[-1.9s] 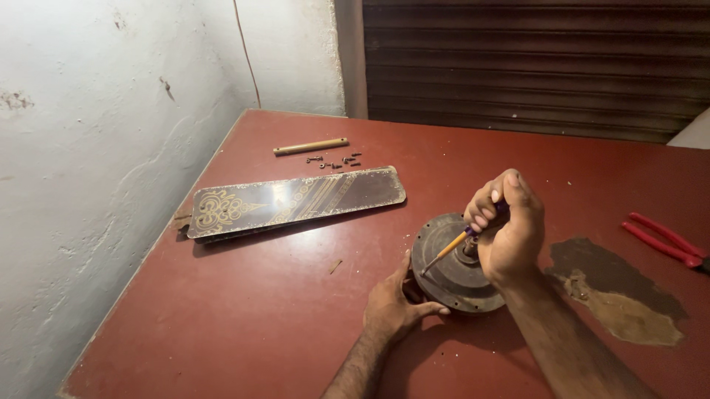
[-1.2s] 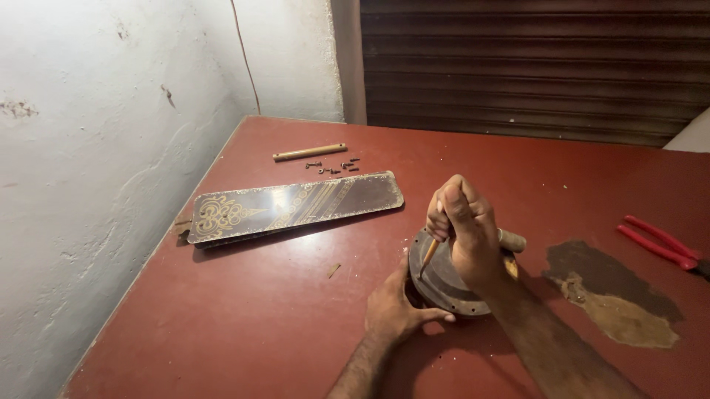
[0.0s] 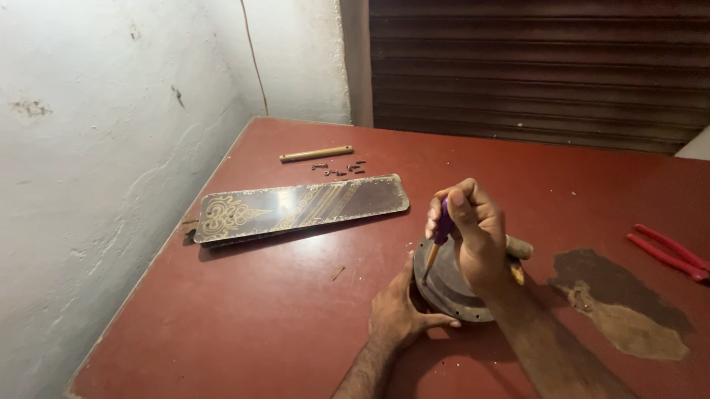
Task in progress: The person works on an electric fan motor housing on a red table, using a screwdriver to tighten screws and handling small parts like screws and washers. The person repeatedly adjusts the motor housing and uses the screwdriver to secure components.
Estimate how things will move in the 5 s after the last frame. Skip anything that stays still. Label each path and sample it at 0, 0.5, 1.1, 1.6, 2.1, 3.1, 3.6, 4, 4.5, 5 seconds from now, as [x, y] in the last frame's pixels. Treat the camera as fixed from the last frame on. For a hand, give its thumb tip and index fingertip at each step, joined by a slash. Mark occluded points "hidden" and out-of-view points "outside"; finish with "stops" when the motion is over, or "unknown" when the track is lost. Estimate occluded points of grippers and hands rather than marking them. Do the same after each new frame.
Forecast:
purple-handled screwdriver: [438, 241] [441, 241] [440, 236] [445, 237] [443, 240] [438, 238] [438, 225] [442, 230] [442, 234] [452, 236]
right hand: [459, 196]/[442, 205] [470, 189]/[452, 221] [459, 189]/[452, 202] [480, 181]/[452, 209] [463, 191]/[455, 210] [461, 188]/[449, 198] [471, 182]/[436, 201] [477, 185]/[447, 190] [471, 191]/[447, 193] [483, 200]/[465, 189]

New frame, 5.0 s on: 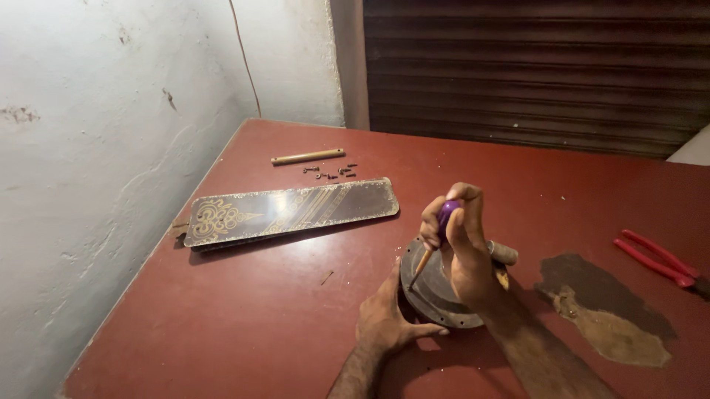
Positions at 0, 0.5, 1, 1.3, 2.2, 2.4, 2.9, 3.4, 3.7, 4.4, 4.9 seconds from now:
purple-handled screwdriver: [432, 247] [431, 244] [422, 242] [417, 243] [420, 246] [416, 246] [418, 245] [418, 244] [418, 246] [423, 245] [415, 247]
right hand: [461, 212]/[445, 200] [465, 207]/[444, 203] [456, 207]/[436, 197] [443, 205]/[423, 205] [439, 207]/[426, 205] [436, 205]/[414, 209] [440, 202]/[426, 203] [447, 196]/[417, 212] [441, 199]/[424, 197] [464, 201]/[428, 200] [437, 206]/[407, 213]

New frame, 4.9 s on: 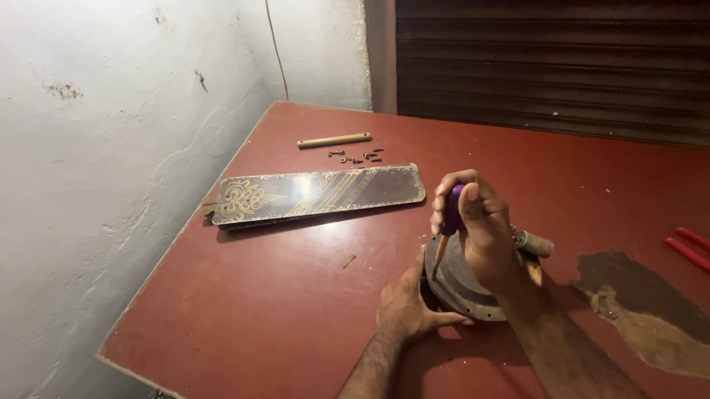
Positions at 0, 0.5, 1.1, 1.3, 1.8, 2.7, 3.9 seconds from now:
right hand: [474, 189]/[440, 197] [473, 190]/[455, 188] [477, 183]/[442, 197] [479, 189]/[459, 184] [481, 183]/[445, 196] [478, 182]/[447, 208] [488, 169]/[451, 179]

